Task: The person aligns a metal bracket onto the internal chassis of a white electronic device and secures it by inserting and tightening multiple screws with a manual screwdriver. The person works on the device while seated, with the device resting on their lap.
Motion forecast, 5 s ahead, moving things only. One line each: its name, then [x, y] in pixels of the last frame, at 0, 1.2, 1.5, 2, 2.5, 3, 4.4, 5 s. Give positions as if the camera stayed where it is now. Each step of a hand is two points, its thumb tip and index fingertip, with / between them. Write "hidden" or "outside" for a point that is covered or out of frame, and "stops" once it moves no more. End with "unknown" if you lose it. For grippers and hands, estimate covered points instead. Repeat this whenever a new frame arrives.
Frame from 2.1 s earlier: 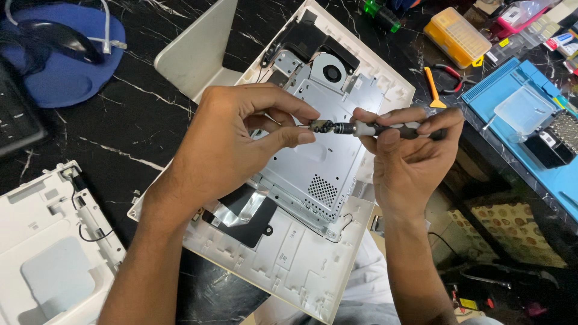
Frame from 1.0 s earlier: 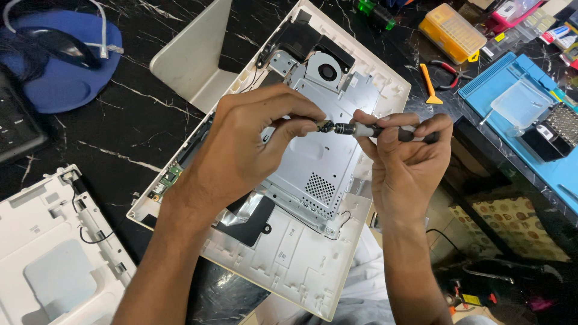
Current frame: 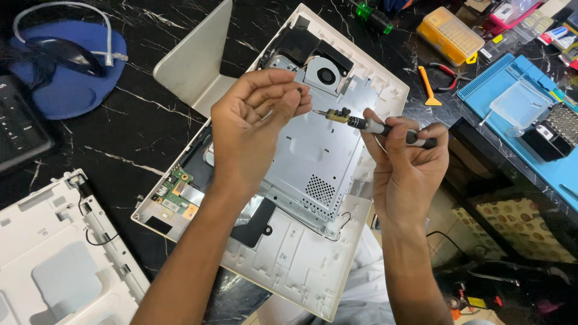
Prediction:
grey and black precision screwdriver: [379, 128] [385, 129] [388, 131] [371, 186] [369, 205] [365, 210] [359, 209] [370, 211]
small silver screw: [315, 111] [322, 113] [328, 116] [305, 204] [320, 216] [321, 217] [315, 219] [315, 226]
left hand: [297, 94]/[291, 80] [321, 111]/[319, 100] [324, 116]/[327, 108] [284, 180]/[284, 123] [300, 224]/[283, 115] [297, 222]/[287, 121] [309, 225]/[280, 128] [310, 226]/[280, 125]
right hand: [401, 129]/[421, 139] [404, 130]/[429, 141] [409, 132]/[429, 143] [366, 183]/[400, 169] [364, 211]/[384, 189] [353, 220]/[359, 207] [356, 215]/[373, 201] [374, 216]/[400, 203]

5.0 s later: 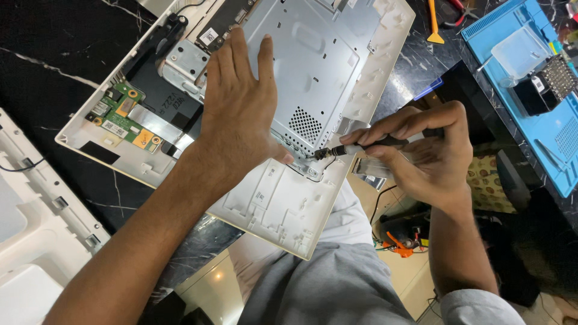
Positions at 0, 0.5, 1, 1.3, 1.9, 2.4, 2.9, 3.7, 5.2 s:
grey and black precision screwdriver: [370, 144] [448, 108] [460, 108] [456, 107] [427, 105] [430, 118] [413, 121] [354, 120] [342, 139]
small silver screw: [303, 160] [348, 102] [362, 97] [361, 94] [361, 118] [361, 134] [350, 141] [301, 158] [307, 161]
left hand: [291, 166]/[263, 38] [349, 114]/[350, 96] [361, 96]/[358, 98] [349, 92]/[359, 93] [363, 104]/[357, 79] [297, 144]/[299, 88] [302, 146]/[290, 90] [300, 147]/[266, 75] [297, 148]/[268, 82]
right hand: [373, 151]/[408, 136] [461, 110]/[513, 110] [477, 107]/[526, 114] [474, 101]/[519, 111] [448, 100]/[466, 108] [432, 112]/[471, 95] [413, 125]/[451, 97] [349, 129]/[360, 90] [346, 148]/[356, 130]

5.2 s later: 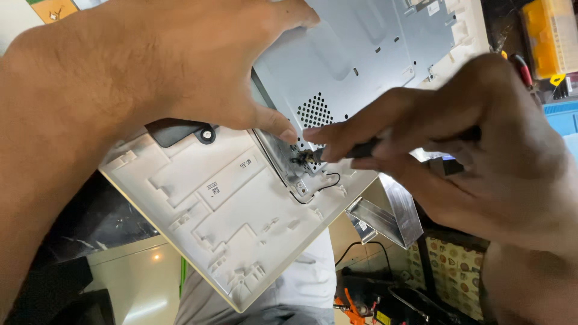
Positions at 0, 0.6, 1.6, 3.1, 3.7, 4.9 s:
grey and black precision screwdriver: [363, 150] [351, 123] [366, 138] [349, 104] [366, 106] [403, 73]
small silver screw: [294, 161] hidden hidden [322, 174] [336, 184] hidden
left hand: [289, 145]/[287, 43] [287, 145]/[301, 28] [284, 140]/[314, 24] [288, 137]/[298, 56] [283, 136]/[307, 53] [342, 65]/[351, 40]
right hand: [360, 168]/[395, 140] [281, 139]/[358, 107] [319, 145]/[381, 101] [316, 131]/[344, 93] [327, 132]/[375, 80] [419, 65]/[454, 79]

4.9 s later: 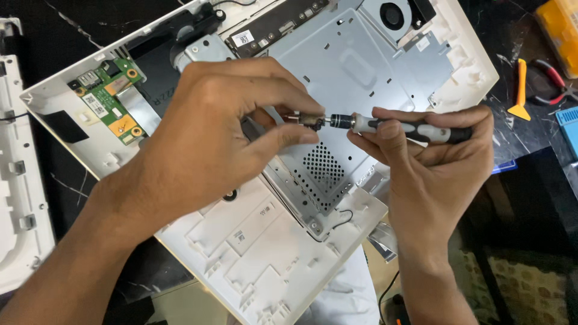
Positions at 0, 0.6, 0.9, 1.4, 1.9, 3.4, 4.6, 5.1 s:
grey and black precision screwdriver: [379, 126] [374, 126] [376, 125] [331, 94] [335, 98] [344, 107] [334, 94] [331, 96]
left hand: [318, 134]/[322, 116] [298, 112]/[308, 107] [296, 106]/[308, 100] [254, 48]/[259, 61] [258, 55]/[262, 69] [263, 70]/[270, 79] [210, 94]/[232, 64] [158, 77]/[209, 66]
right hand: [390, 120]/[427, 126] [376, 116]/[411, 127] [378, 115]/[415, 128] [353, 105]/[377, 103] [353, 106]/[379, 104] [364, 113]/[390, 114] [355, 112]/[385, 122] [350, 111]/[381, 123]

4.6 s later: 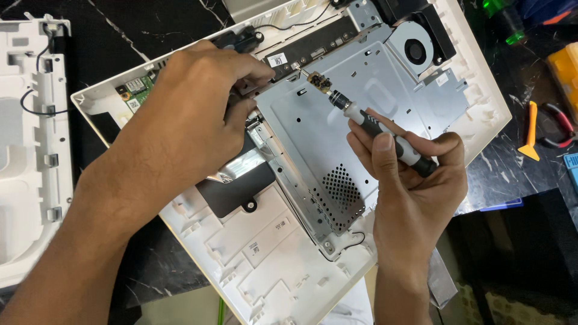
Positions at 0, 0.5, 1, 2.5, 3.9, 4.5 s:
grey and black precision screwdriver: [366, 120] [363, 121] [358, 123] [375, 128] [389, 234] [336, 178]
small silver screw: [299, 68] [299, 70] [296, 77] hidden hidden [325, 237]
left hand: [245, 107]/[269, 81] [201, 87]/[248, 81] [211, 131]/[226, 150] [316, 104]/[316, 88] [311, 211]/[346, 175] [295, 170]/[307, 157]
right hand: [385, 139]/[413, 151] [380, 138]/[409, 152] [374, 140]/[404, 153] [404, 136]/[419, 136] [377, 233]/[411, 227] [307, 196]/[324, 171]

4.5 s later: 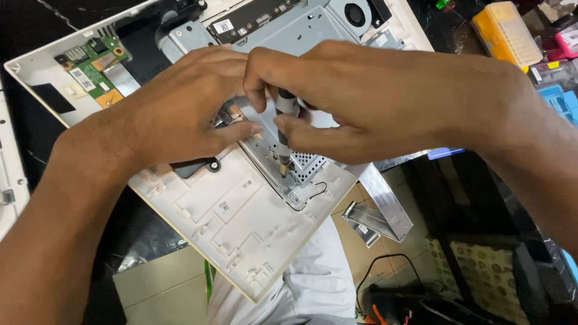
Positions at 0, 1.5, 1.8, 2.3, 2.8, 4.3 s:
grey and black precision screwdriver: [286, 122] [292, 144] [288, 129] [292, 157] [295, 148] [452, 65]
small silver screw: [284, 176] [295, 174] [297, 176] hidden hidden hidden
left hand: [254, 130]/[264, 116] [260, 129]/[250, 122] [255, 130]/[241, 134] [263, 132]/[275, 96] [248, 136]/[276, 92] [354, 153]/[317, 15]
right hand: [262, 139]/[276, 118] [273, 126]/[275, 107] [289, 147]/[268, 119] [272, 148]/[275, 119] [284, 177]/[275, 131] [479, 75]/[482, 79]

